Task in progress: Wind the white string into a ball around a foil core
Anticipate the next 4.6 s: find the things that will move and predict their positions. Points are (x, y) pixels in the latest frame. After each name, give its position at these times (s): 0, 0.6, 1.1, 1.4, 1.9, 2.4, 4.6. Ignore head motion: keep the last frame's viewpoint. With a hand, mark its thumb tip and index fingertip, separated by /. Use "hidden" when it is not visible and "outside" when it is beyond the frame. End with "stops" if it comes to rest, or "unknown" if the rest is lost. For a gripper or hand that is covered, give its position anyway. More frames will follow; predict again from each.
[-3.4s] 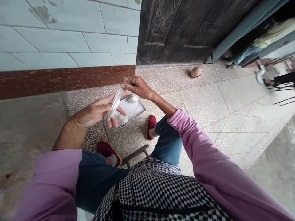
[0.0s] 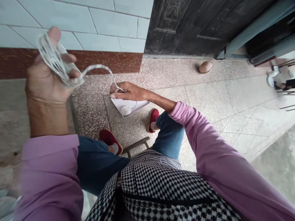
white string bundle: (55, 60) (96, 78) (103, 84) (86, 71) (114, 90) (83, 69) (8, 65)
left hand: (43, 39)/(54, 30) (99, 75)/(112, 64) (108, 83)/(116, 69) (87, 63)/(98, 53) (123, 91)/(124, 81) (90, 62)/(87, 46) unknown
right hand: (97, 94)/(115, 96) (137, 84)/(138, 85) (128, 74)/(130, 79) (100, 88)/(114, 94) (118, 63)/(125, 76) (109, 108)/(112, 112) (98, 120)/(101, 128)

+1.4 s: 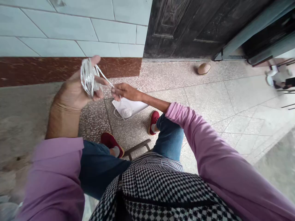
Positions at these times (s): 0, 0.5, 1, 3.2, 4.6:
white string bundle: (88, 77) (115, 94) (86, 75) (18, 73) (118, 96)
left hand: (90, 69)/(99, 59) (124, 95)/(125, 84) (93, 68)/(90, 53) unknown
right hand: (102, 92)/(115, 97) (119, 68)/(125, 80) (111, 111)/(113, 115) (100, 123)/(102, 130) (116, 75)/(129, 80)

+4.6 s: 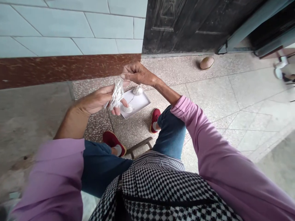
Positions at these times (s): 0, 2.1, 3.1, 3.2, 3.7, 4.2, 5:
white string bundle: (117, 95) (114, 73) (110, 77) (103, 69) (114, 68) (123, 69) (124, 72)
right hand: (113, 73)/(127, 78) (116, 61)/(129, 68) (121, 84)/(128, 84) (108, 76)/(115, 81) (113, 73)/(116, 77) (111, 76)/(119, 83) (124, 70)/(129, 72)

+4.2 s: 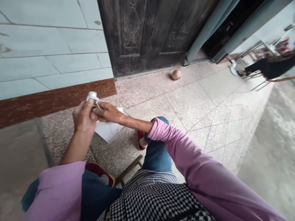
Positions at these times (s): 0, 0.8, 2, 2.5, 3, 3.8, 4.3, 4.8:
white string bundle: (93, 98) (93, 102) (86, 112) (90, 109) (91, 110) (96, 109) (91, 115) (83, 108)
left hand: (96, 100)/(92, 104) (98, 107)/(92, 105) (91, 116)/(87, 113) (90, 112)/(84, 105) (95, 114)/(89, 107) (95, 112)/(95, 110) (96, 118)/(91, 112) (88, 112)/(77, 108)
right hand: (81, 107)/(91, 112) (94, 99)/(99, 100) (95, 113)/(98, 119) (86, 112)/(98, 114) (82, 110)/(97, 115) (101, 108)/(103, 112) (94, 112)/(98, 117) (92, 113)/(95, 118)

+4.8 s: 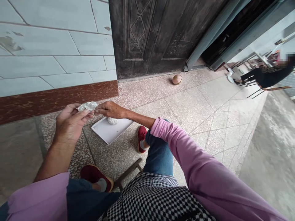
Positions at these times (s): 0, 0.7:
left hand: (93, 111)/(81, 107) (100, 115)/(93, 109)
right hand: (95, 112)/(98, 117) (91, 104)/(96, 109)

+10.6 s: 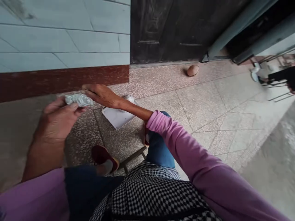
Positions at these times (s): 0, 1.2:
white string bundle: (78, 100) (93, 91)
right hand: (79, 89)/(83, 97) (102, 93)/(103, 101)

